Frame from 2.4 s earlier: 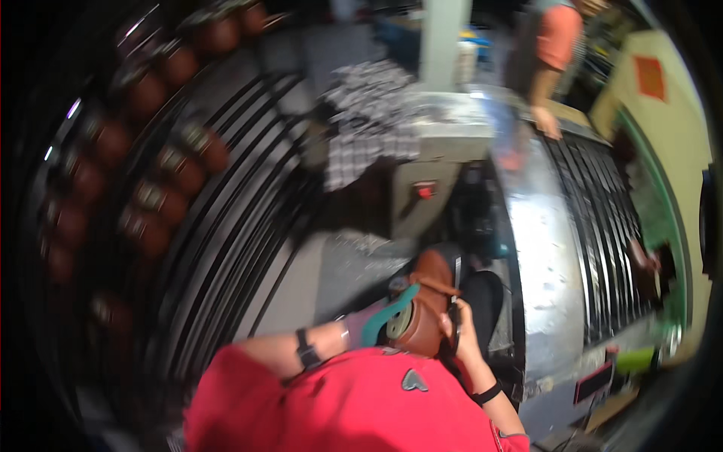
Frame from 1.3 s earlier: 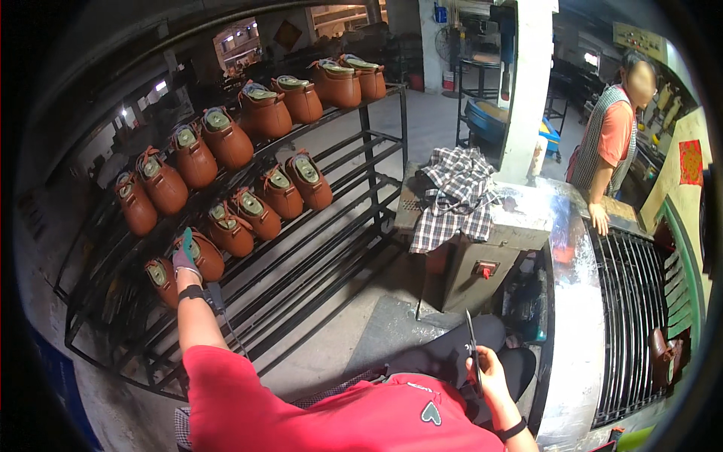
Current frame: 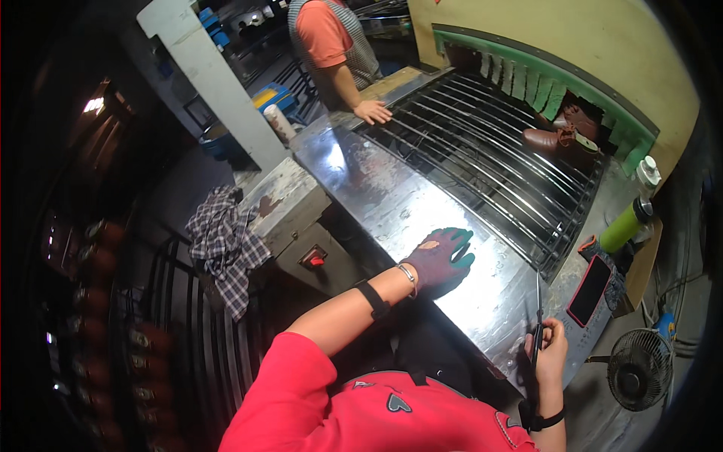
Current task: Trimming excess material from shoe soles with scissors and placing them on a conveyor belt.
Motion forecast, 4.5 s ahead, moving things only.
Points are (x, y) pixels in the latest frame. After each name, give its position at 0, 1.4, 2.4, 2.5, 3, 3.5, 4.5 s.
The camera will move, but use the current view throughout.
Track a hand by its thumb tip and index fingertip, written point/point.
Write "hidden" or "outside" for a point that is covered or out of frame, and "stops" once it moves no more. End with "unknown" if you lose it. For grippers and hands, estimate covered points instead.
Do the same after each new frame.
black-handled metal scissors: (538, 325) hidden (479, 336) (465, 339) (404, 368) (401, 367) (391, 382)
brown leather shoe: (560, 145) (568, 141) (342, 314) (339, 321) (328, 365) (317, 363) (302, 374)
left hand: (470, 261)/(469, 231) (554, 168)/(548, 133) (333, 290)/(388, 305) (333, 298)/(386, 312) (338, 348)/(383, 363) (342, 346)/(378, 355) (342, 344)/(376, 346)
right hand: (529, 337)/(544, 325) (526, 380)/(535, 357) (492, 364)/(489, 334) (479, 365)/(472, 335) (430, 379)/(403, 362) (423, 375)/(399, 361) (423, 390)/(389, 377)

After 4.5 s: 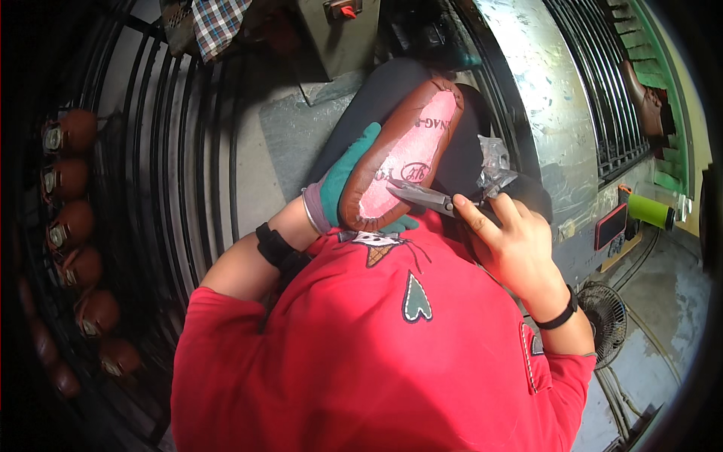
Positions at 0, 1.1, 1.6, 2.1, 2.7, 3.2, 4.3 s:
black-handled metal scissors: (445, 205) (499, 116) (436, 118) (492, 153) (540, 179) (563, 227) hidden
brown leather shoe: (402, 155) (452, 158) (353, 171) (171, 128) (137, 147) (137, 134) (137, 134)
left hand: (374, 124)/(422, 143) (372, 178)/(396, 114) (342, 141)/(366, 133) (160, 121)/(166, 122) (124, 148)/(121, 156) (340, 38)/(342, 23) (610, 85)/(630, 72)
right hand: (480, 230)/(456, 197) (500, 136)/(472, 121) (436, 141)/(423, 117) (479, 172)/(480, 140) (526, 194)/(541, 170) (556, 244)/(576, 226) (533, 275)/(557, 253)

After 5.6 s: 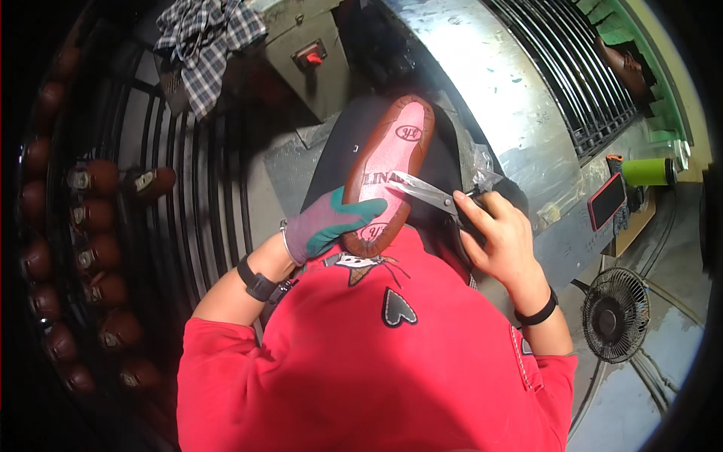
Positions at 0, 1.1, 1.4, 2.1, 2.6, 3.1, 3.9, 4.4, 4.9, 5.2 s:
black-handled metal scissors: (446, 202) (429, 209) (430, 205) (429, 209) (422, 218) (439, 178) (392, 168) (356, 174) (441, 204) (463, 189)
brown leather shoe: (387, 175) (355, 171) (353, 169) (339, 170) (342, 173) (326, 163) (278, 183) (193, 228) (170, 223) (155, 203)
left hand: (376, 204)/(388, 198) (370, 217)/(388, 204) (370, 218)/(388, 201) (366, 215)/(389, 199) (373, 224)/(391, 197) (363, 219)/(385, 195) (323, 182)/(327, 149) (205, 216)/(205, 198) (172, 218)/(172, 222) (158, 186)/(161, 186)
right hand: (468, 232)/(459, 194) (460, 230)/(434, 199) (471, 221)/(438, 193) (457, 235)/(437, 198) (467, 241)/(434, 209) (428, 194)/(436, 161) (377, 185)/(382, 173) (355, 205)/(356, 175) (433, 226)/(440, 199) (452, 208)/(464, 183)

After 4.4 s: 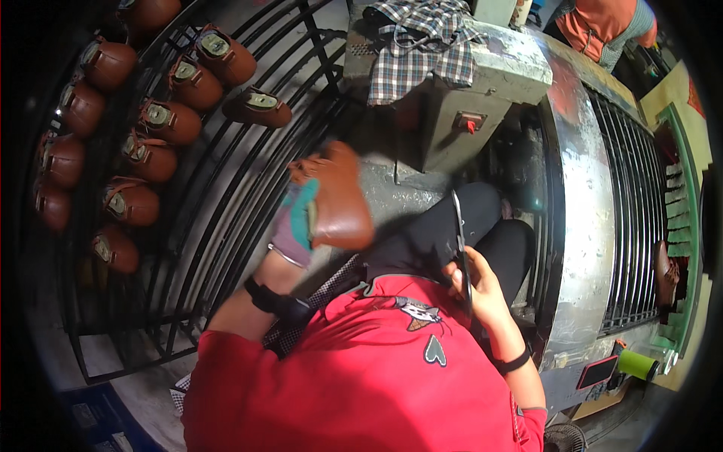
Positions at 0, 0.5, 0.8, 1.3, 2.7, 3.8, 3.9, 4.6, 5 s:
black-handled metal scissors: (463, 251) (496, 310) (519, 309) (575, 338) hidden (497, 309) (497, 308) (498, 294) (486, 291)
brown leather shoe: (333, 199) (247, 151) (249, 124) (255, 117) stops
brown leather shoe: (667, 277) (667, 277) (667, 277) (667, 277) (655, 267) (481, 267) (480, 267) (473, 260) (474, 258)
left hand: (311, 183)/(317, 167) (246, 148)/(242, 151) (256, 113)/(258, 115) (457, 153)/(462, 143) (644, 284)/(634, 270) (445, 293)/(453, 292) (444, 294)/(452, 292) (448, 287)/(454, 286) (445, 278)/(454, 286)
right hand: (451, 274)/(458, 250) (483, 323)/(496, 305) (506, 318)/(520, 304) (558, 353)/(575, 346) (514, 395)/(538, 385) (502, 335)/(507, 308) (502, 335)/(507, 308) (517, 321)/(511, 294) (488, 321)/(496, 288)

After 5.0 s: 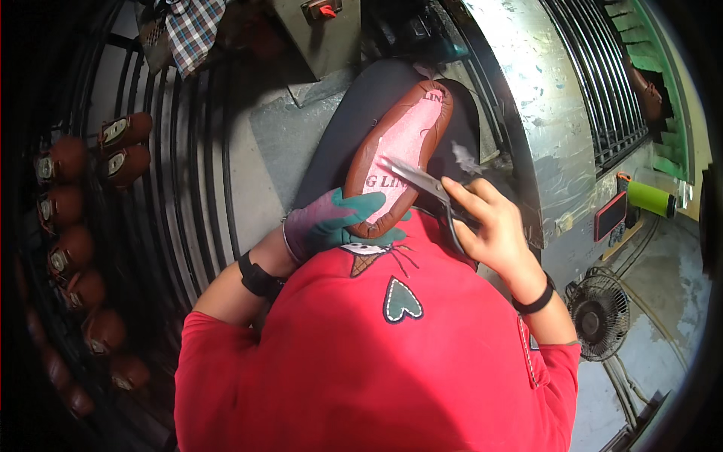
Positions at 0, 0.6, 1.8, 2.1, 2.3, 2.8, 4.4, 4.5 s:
black-handled metal scissors: (436, 189) (450, 208) (436, 158) (426, 150) (368, 152) (445, 150) hidden hidden
brown leather shoe: (399, 158) (403, 161) (409, 190) (379, 190) (314, 208) (142, 237) hidden hidden
left hand: (376, 201)/(396, 196) (381, 202)/(405, 194) (327, 151)/(366, 115) (348, 189)/(353, 153) (307, 180)/(329, 158) (142, 229)/(136, 228) (617, 79)/(634, 62) (617, 78)/(634, 60)
right hand: (457, 221)/(446, 181) (497, 237)/(464, 198) (438, 165)/(421, 159) (414, 165)/(414, 150) (364, 185)/(369, 150) (434, 181)/(434, 147) (537, 266)/(546, 251) (538, 268)/(548, 251)

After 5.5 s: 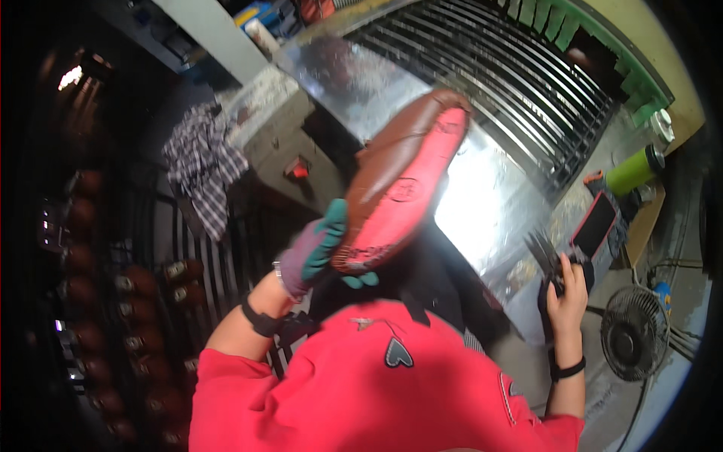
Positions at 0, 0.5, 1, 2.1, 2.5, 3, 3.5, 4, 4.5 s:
black-handled metal scissors: (552, 269) (405, 285) (400, 281) (390, 274) (394, 279) (396, 280) (396, 282) (385, 288) (378, 296)
brown leather shoe: (401, 183) (350, 280) (349, 272) (344, 271) stops
left hand: (332, 204)/(376, 226) (316, 277)/(365, 286) (318, 279)/(363, 285) (314, 274)/(357, 277) (311, 275)/(360, 281) (310, 274)/(358, 279) (314, 275)/(363, 281) stops
right hand: (552, 287)/(562, 255) (434, 303)/(411, 277) (436, 289)/(400, 275) (422, 285)/(389, 269) (423, 297)/(395, 272) (426, 290)/(391, 274) (424, 294)/(390, 276) (414, 305)/(384, 281) (415, 306)/(377, 288)

